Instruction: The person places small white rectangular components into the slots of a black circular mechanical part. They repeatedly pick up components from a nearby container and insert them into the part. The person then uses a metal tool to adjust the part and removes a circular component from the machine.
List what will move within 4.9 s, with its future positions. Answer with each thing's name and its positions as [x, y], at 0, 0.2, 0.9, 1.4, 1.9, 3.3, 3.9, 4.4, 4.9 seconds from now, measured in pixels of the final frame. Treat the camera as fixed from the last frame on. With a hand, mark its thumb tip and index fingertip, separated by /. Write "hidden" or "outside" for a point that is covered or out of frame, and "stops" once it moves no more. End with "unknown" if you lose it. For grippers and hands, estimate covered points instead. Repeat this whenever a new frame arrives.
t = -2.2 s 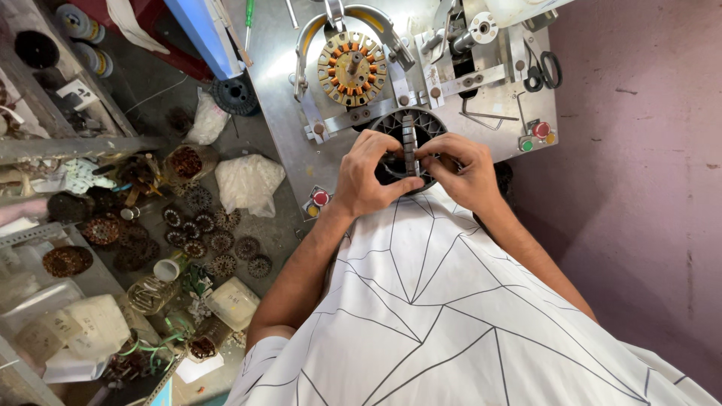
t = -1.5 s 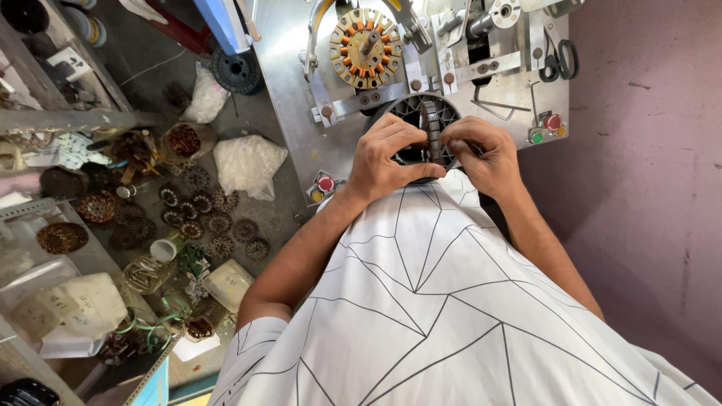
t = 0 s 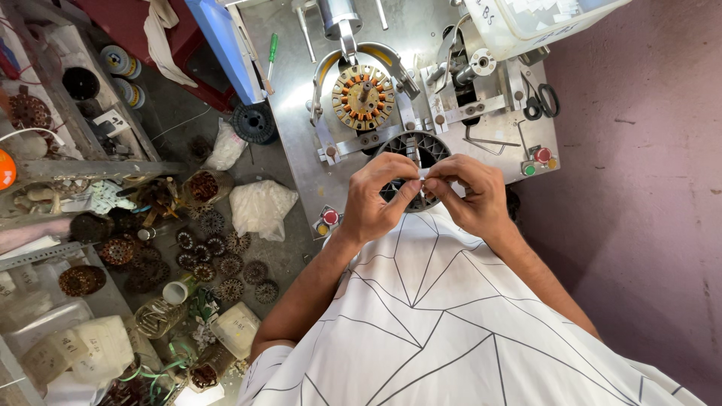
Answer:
dark unwound slotted stator with shaft: [413, 156] [413, 156] [417, 166] [419, 163] [417, 164] [418, 165] [413, 160] [407, 167] [407, 171]
small white insulation piece: [422, 175] [418, 181] [423, 155] [425, 164] hidden hidden hidden hidden hidden
left hand: [418, 181]/[416, 175] [409, 186]/[411, 183] [434, 202]/[417, 132] [408, 165]/[404, 153] [406, 170]/[406, 167] [407, 166]/[403, 163] [406, 184]/[412, 171] [389, 191]/[399, 177] [423, 202]/[403, 145]
right hand: [427, 181]/[430, 175] [422, 187]/[425, 177] [431, 160]/[429, 151] [431, 168]/[431, 160] [430, 169]/[427, 165] [433, 179]/[430, 168] [438, 177]/[435, 166] [495, 79]/[491, 76] [521, 15]/[517, 6]

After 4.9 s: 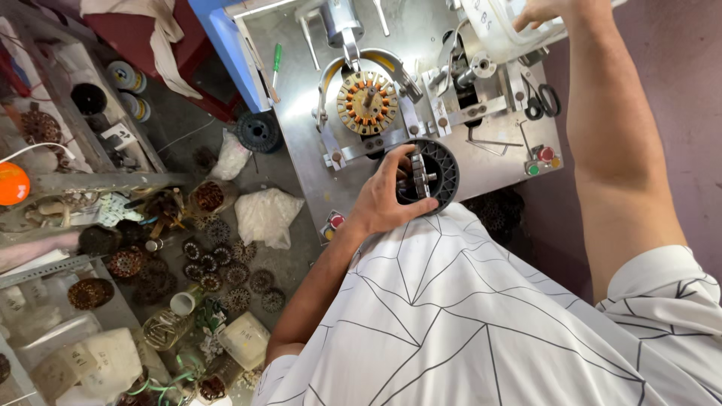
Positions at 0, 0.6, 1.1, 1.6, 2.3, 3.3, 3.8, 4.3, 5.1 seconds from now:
dark unwound slotted stator with shaft: [419, 176] [424, 173] [459, 201] [459, 201] [459, 201] [433, 182] [425, 178] [422, 178] [423, 171]
small white insulation piece: hidden hidden [455, 147] [445, 167] [440, 180] [426, 170] [426, 178] hidden hidden
left hand: [432, 206]/[411, 149] [436, 175]/[416, 141] [452, 153]/[448, 148] [438, 172]/[435, 161] [431, 189]/[431, 183] [440, 218]/[428, 149] [409, 181]/[408, 172] [410, 184]/[412, 177] [450, 199]/[447, 193]
right hand: [524, 19]/[520, 10] outside [469, 151]/[466, 136] [451, 170]/[454, 159] [443, 186]/[445, 177] [438, 180]/[433, 172] [435, 181]/[437, 175] [429, 181]/[431, 176] [469, 156]/[434, 149]

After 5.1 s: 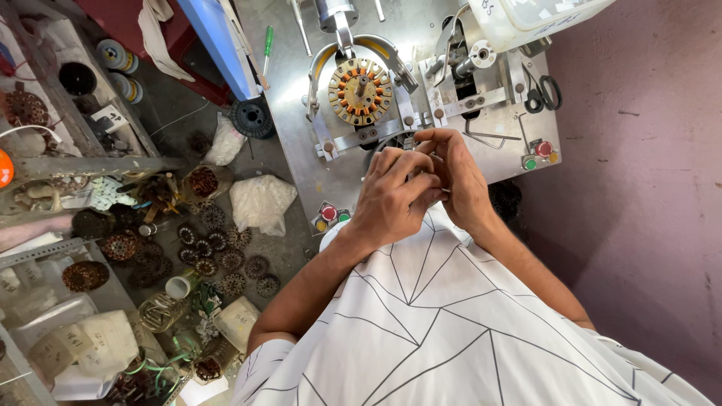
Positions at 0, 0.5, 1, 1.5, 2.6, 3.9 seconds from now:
left hand: [439, 189]/[436, 182] [419, 172]/[417, 166] [413, 184]/[413, 178] [421, 185]/[414, 161] [400, 172]/[399, 166] [398, 177]/[395, 170]
right hand: [459, 145]/[424, 137] [431, 172]/[433, 166] [423, 185]/[428, 178] [431, 171]/[432, 157] [425, 168]/[424, 164] [420, 176]/[420, 168]

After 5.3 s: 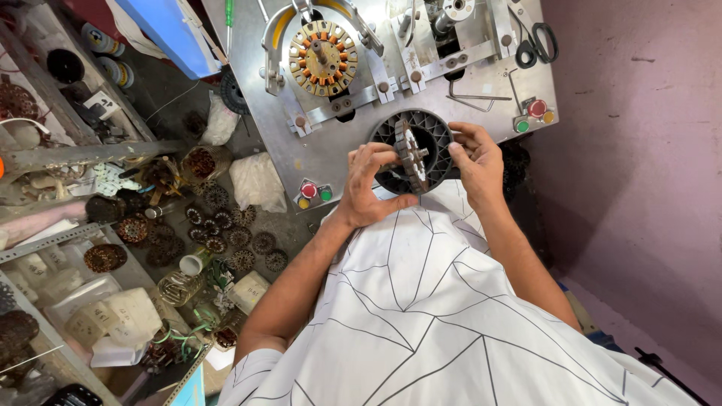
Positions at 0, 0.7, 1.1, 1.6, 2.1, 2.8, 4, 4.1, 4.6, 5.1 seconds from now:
dark unwound slotted stator with shaft: [411, 156] [482, 118] [483, 123] stops
black ribbed plastic spool: [414, 151] [479, 113] [476, 122] stops
left hand: [418, 205]/[398, 156] [481, 152]/[483, 112] [377, 71]/[384, 56] outside [306, 50]/[301, 20] [336, 141]/[336, 94] [362, 170]/[361, 174] [362, 170]/[360, 175] [355, 161]/[363, 164] [395, 170]/[414, 145]
right hand: [452, 145]/[452, 125] [488, 113]/[492, 100] [497, 103]/[495, 91] [479, 148]/[490, 141] [376, 119]/[376, 112] [362, 130]/[361, 112] [386, 169]/[374, 166] [388, 172]/[375, 168] [381, 147]/[375, 148] [367, 87]/[359, 56]

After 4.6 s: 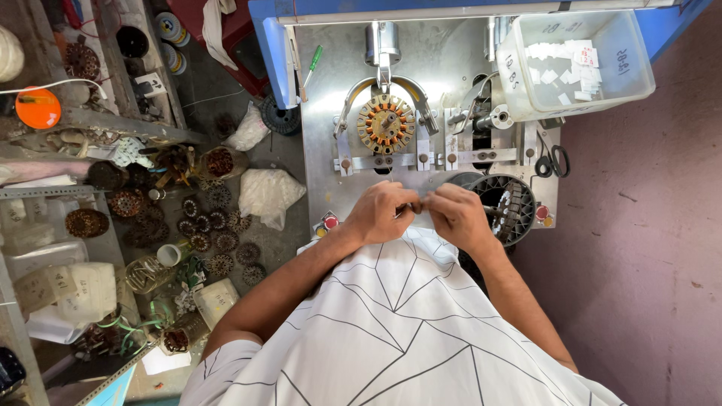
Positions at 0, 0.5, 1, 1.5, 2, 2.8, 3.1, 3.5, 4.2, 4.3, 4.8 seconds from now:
thin metal hex key: hidden hidden hidden hidden hidden hidden [407, 191] [397, 167] [397, 161] [396, 162] [398, 186]
left hand: [408, 210]/[414, 214] [436, 227]/[460, 211] [408, 223]/[414, 217] [402, 225]/[407, 217] [432, 223]/[434, 210] [414, 208]/[417, 203] [402, 176]/[409, 173] [388, 144]/[388, 140] [388, 143]/[386, 136] [387, 143]/[385, 136] [385, 171]/[379, 168]
right hand: [432, 205]/[428, 204] [443, 156]/[446, 132] [537, 191]/[541, 183] [518, 191]/[522, 195] [503, 199]/[504, 202] [457, 250]/[454, 251] [411, 197]/[406, 194] [396, 175]/[394, 168] [404, 165]/[398, 174] [400, 167]/[395, 179] [410, 198]/[415, 203]

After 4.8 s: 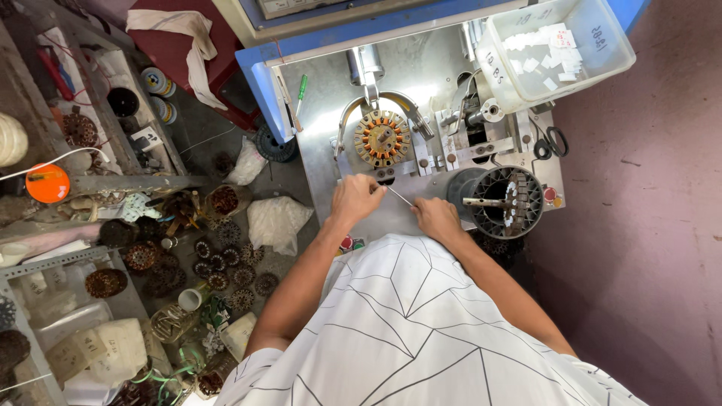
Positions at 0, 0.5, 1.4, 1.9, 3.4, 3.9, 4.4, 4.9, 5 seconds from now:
dark unwound slotted stator with shaft: [516, 203] [516, 203] [516, 203] [516, 203] [511, 199] [515, 196] [477, 182] [388, 143] [388, 140]
copper-wound stator with shaft: [382, 139] [385, 139] [430, 182] [419, 203] [367, 220] [359, 209] [357, 214] [352, 207] [353, 207]
left hand: [385, 186]/[379, 184] [395, 139]/[388, 132] [386, 135]/[406, 148] [375, 165]/[391, 173] [330, 187]/[344, 198] [348, 202]/[347, 199] [358, 226]/[356, 214] [356, 234]/[356, 217] [357, 236]/[356, 218]
right hand: [413, 207]/[419, 210] [419, 221]/[430, 207] [439, 196]/[445, 191] [439, 223]/[437, 224] [484, 219]/[505, 212] [492, 214]/[508, 212] [479, 196]/[483, 178] [399, 150]/[395, 137] [397, 146]/[393, 134]

